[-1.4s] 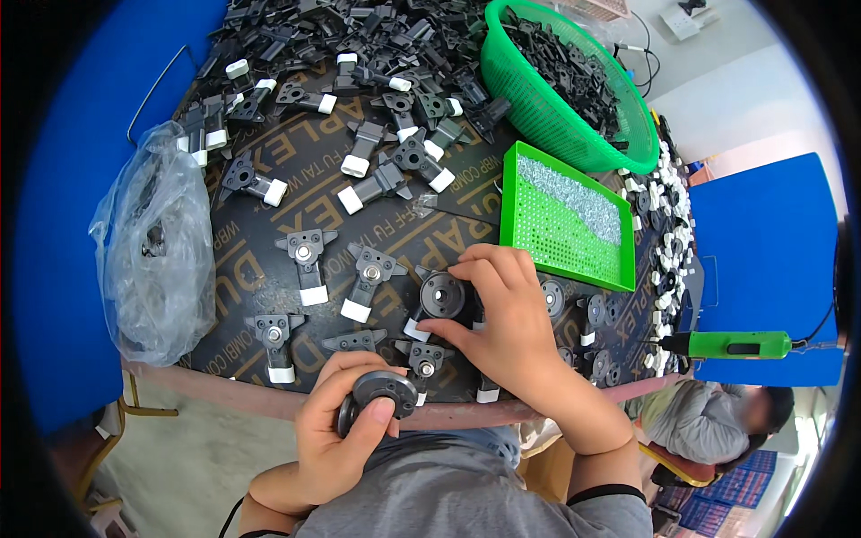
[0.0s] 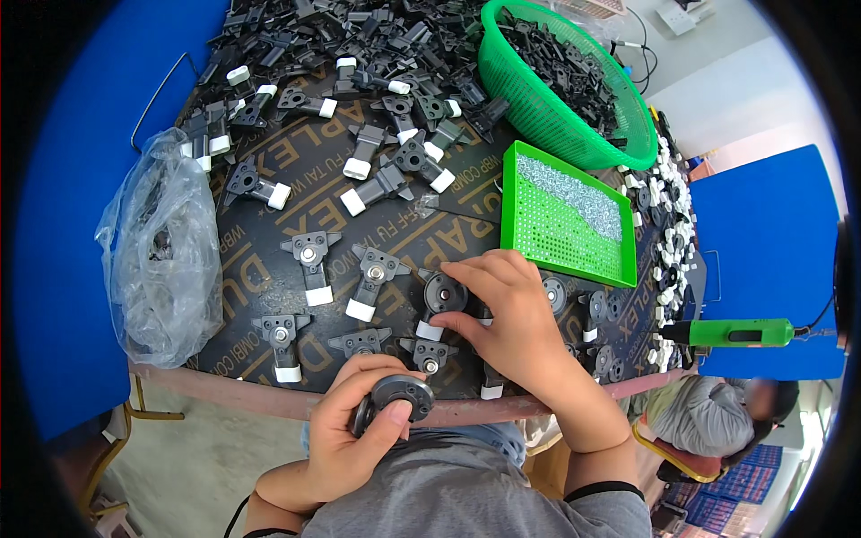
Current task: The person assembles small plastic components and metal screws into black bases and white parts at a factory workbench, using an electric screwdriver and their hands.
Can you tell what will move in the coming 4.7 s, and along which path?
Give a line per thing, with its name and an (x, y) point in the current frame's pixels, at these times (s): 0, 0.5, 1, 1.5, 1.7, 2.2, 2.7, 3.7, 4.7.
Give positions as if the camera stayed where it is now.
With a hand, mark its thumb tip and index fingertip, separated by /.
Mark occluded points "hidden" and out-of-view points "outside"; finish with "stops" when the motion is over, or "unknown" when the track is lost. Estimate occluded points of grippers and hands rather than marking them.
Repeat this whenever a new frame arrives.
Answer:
round black plastic disc: (401, 398) (426, 390) (459, 439) (469, 420) (456, 419) (438, 367) (428, 362) (417, 365) (417, 365)
round black plastic disc: (365, 414) (385, 412) (427, 466) hidden hidden hidden hidden (377, 393) (381, 390)
round black plastic disc: (358, 420) (375, 417) (417, 473) (399, 463) (392, 459) (373, 448) (360, 438) (328, 413) (340, 419)
left hand: (401, 407)/(410, 384) (428, 412)/(425, 391) (443, 432)/(468, 440) (421, 446)/(420, 415) (413, 447)/(410, 421) (415, 443)/(408, 416) (414, 449)/(409, 418) (365, 404)/(360, 360) (379, 404)/(368, 397)
right hand: (444, 323)/(450, 268) (454, 415)/(456, 381) (471, 431)/(473, 419) (482, 395)/(493, 393) (464, 406)/(468, 406) (458, 354)/(458, 347) (438, 391)/(451, 342) (408, 404)/(414, 388) (398, 405)/(385, 359)

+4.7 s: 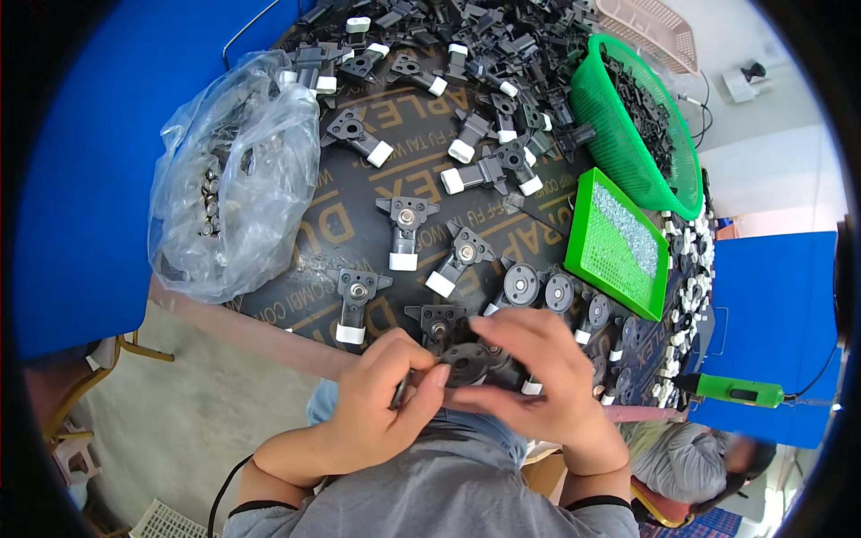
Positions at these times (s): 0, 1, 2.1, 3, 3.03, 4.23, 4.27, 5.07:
round black plastic disc: (464, 364) (471, 251) (469, 256) stops
round black plastic disc: (401, 390) (402, 337) (419, 346) (413, 417) (414, 415) (446, 328) (449, 328) (440, 325)
left hand: (445, 380)/(436, 371) (413, 361)/(406, 291) (431, 370)/(422, 294) (443, 434)/(443, 331) (448, 432)/(443, 330) (430, 368)/(420, 283) (430, 367)/(422, 282) (515, 407)/(559, 372)
right hand: (466, 383)/(477, 335) (474, 280)/(478, 224) (474, 287)/(479, 231) (470, 438)/(446, 401) (466, 434)/(447, 396) (454, 357)/(452, 298) (455, 358)/(455, 297) (609, 397)/(630, 385)

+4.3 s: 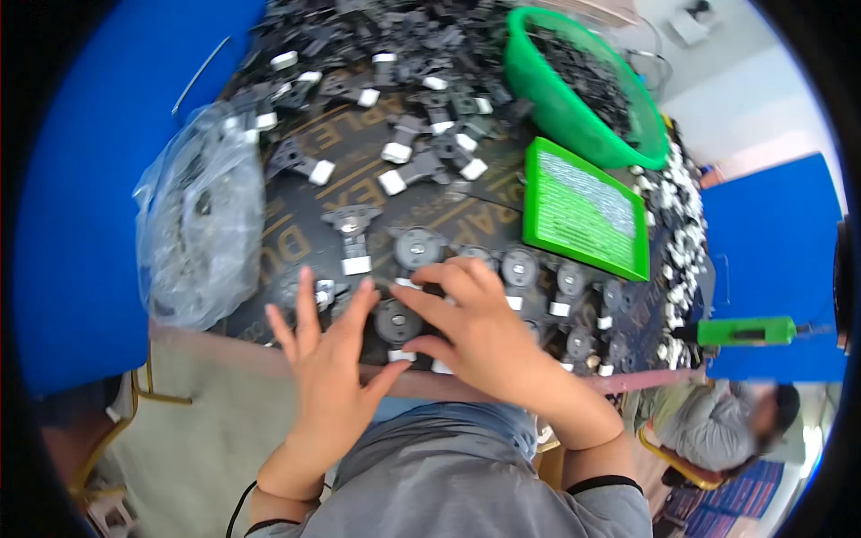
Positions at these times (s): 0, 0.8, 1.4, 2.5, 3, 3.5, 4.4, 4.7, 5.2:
round black plastic disc: hidden (622, 296) (622, 296) (660, 375) (626, 381) (598, 378) (540, 383) (456, 393) (359, 298)
round black plastic disc: hidden (617, 355) (590, 439) hidden hidden hidden (456, 438) (427, 426) (373, 431)
left hand: (398, 363)/(366, 282) (481, 388)/(513, 345) (582, 438)/(587, 426) unknown
right hand: (418, 349)/(400, 290) (609, 364)/(629, 348) (631, 330)/(641, 318) (658, 365)/(658, 352) (623, 367)/(616, 357) (590, 369)/(587, 356) (547, 371)/(546, 347) (473, 397)/(481, 373) (378, 339)/(366, 273)

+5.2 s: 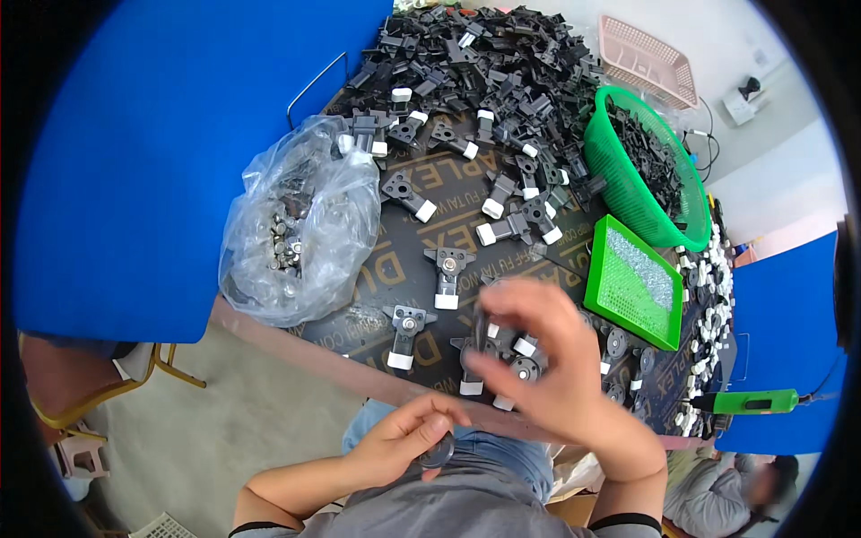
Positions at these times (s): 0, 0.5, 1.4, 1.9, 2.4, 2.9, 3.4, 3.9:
round black plastic disc: (480, 330) (454, 263) stops
round black plastic disc: (435, 449) (449, 455) (429, 394) (425, 367) (428, 416) (452, 299) (417, 324) (404, 328)
left hand: (439, 420)/(466, 417) (451, 446)/(472, 443) (426, 411)/(416, 370) (426, 396)/(408, 345) (423, 412)/(415, 375) (424, 374)/(415, 329) (419, 376)/(383, 295) (406, 370)/(367, 281)
right hand: (472, 368)/(486, 311) (453, 288)/(450, 242) (452, 293)/(446, 246) (460, 346)/(448, 310) (430, 442)/(440, 417) (454, 329)/(446, 278) (423, 355)/(411, 296) (411, 358)/(399, 312)

